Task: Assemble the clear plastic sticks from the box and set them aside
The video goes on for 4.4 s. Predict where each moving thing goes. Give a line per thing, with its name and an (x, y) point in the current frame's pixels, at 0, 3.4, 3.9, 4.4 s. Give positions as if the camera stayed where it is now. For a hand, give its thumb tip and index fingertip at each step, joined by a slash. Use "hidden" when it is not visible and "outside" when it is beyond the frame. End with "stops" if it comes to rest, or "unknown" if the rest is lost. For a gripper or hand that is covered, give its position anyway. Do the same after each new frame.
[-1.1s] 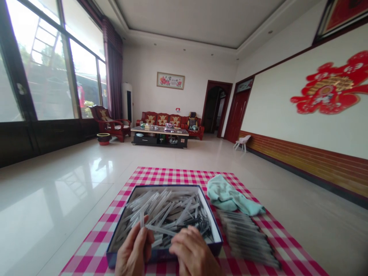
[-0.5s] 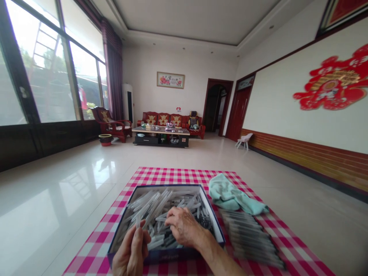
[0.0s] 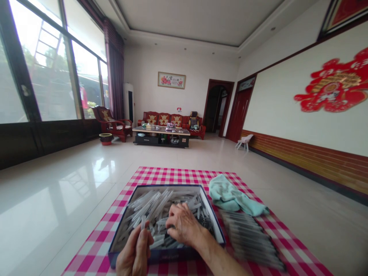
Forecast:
clear plastic pen barrel: (143, 224) hidden (178, 251) (178, 250)

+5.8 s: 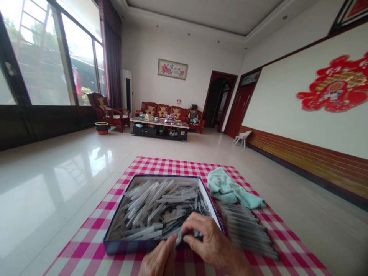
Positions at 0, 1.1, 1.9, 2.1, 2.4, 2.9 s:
small dark pen part: (185, 235) hidden (185, 243) (184, 242) (183, 241) (182, 239)
right hand: (188, 238)/(182, 240) (188, 241)/(177, 245) (186, 243)/(183, 246) (184, 240)/(186, 248) (181, 235)/(187, 252) (186, 240)/(185, 245)

